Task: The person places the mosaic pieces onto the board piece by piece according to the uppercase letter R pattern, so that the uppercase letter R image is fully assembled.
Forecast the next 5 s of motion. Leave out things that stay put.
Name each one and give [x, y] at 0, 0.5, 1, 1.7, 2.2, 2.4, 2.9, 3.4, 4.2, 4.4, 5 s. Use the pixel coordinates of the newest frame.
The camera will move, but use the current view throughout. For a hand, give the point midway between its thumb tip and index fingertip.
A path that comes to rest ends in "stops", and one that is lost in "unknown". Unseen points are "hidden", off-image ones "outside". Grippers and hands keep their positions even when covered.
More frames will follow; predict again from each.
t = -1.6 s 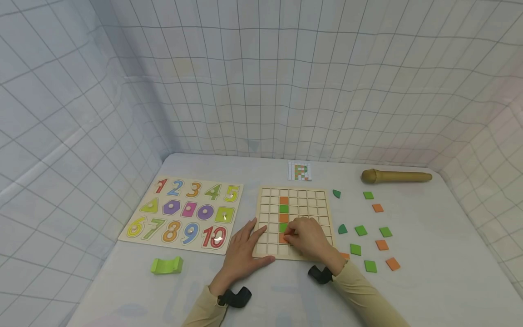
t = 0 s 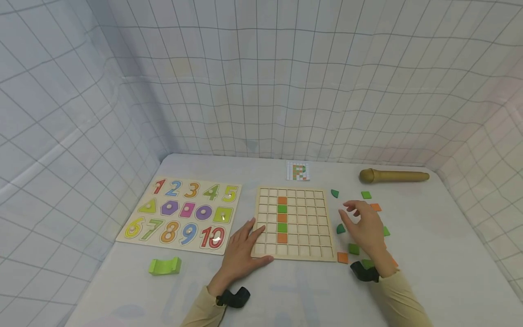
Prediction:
green square tile: [358, 230] [358, 230] [360, 229] [358, 229] [358, 228] [358, 228] [352, 226] [320, 226] [288, 242] [284, 245] [281, 249]
right hand: [334, 209] [347, 217] [350, 227] [351, 233] [350, 231] [349, 230] [344, 227] [313, 229] [280, 244] [277, 246] [274, 248]

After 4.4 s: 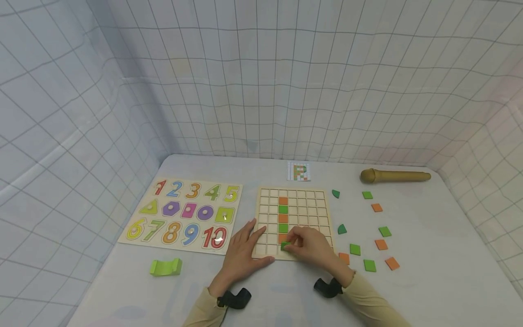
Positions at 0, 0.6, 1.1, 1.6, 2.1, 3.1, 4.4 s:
right hand: [278, 246] [275, 248] [276, 248] [277, 249] [279, 245] [354, 187] [360, 197]

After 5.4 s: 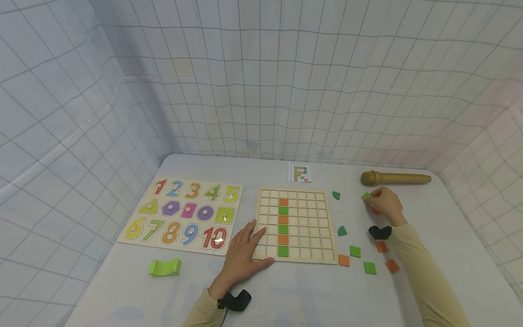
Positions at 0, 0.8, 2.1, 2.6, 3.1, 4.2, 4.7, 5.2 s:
green square tile: [367, 196] [336, 188] [294, 202] stops
right hand: [360, 198] [330, 190] [286, 200] [286, 202] [286, 202] [307, 196] [345, 189] [366, 195]

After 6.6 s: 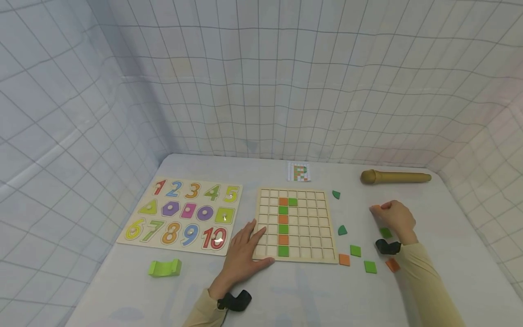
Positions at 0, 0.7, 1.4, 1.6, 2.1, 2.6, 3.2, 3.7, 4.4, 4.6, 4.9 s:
orange square tile: [377, 208] [374, 209] [360, 203] [345, 199] [314, 197] [304, 200] stops
right hand: [369, 211] [364, 210] [350, 205] [336, 198] [306, 197] [296, 199] [295, 200] [296, 201] [297, 203] [301, 201] [312, 202]

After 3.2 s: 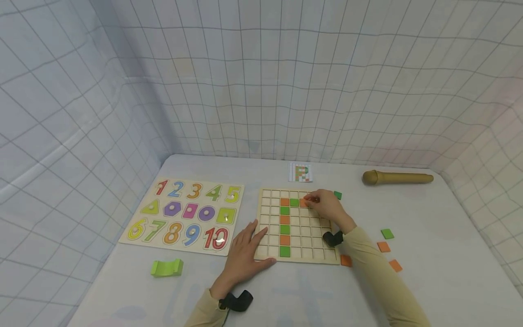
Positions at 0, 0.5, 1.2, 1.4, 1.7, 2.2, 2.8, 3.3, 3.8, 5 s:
right hand: [296, 201] [297, 202] [298, 203] [302, 202] [313, 203] [329, 209] [334, 220] [334, 227] [336, 233] [337, 230]

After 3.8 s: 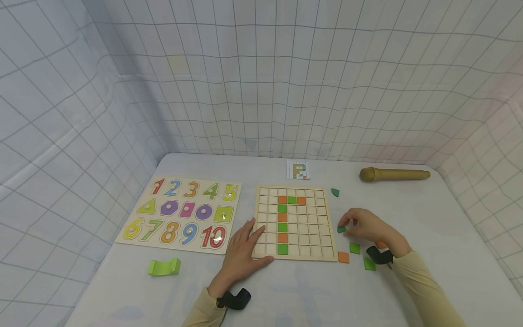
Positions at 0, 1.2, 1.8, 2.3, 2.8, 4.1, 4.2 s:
dark green quarter-circle tile: [342, 229] [345, 226] [337, 216] [315, 201] [310, 202] stops
right hand: [333, 230] [335, 228] [328, 215] [306, 198] [301, 198] [302, 202] [305, 201]

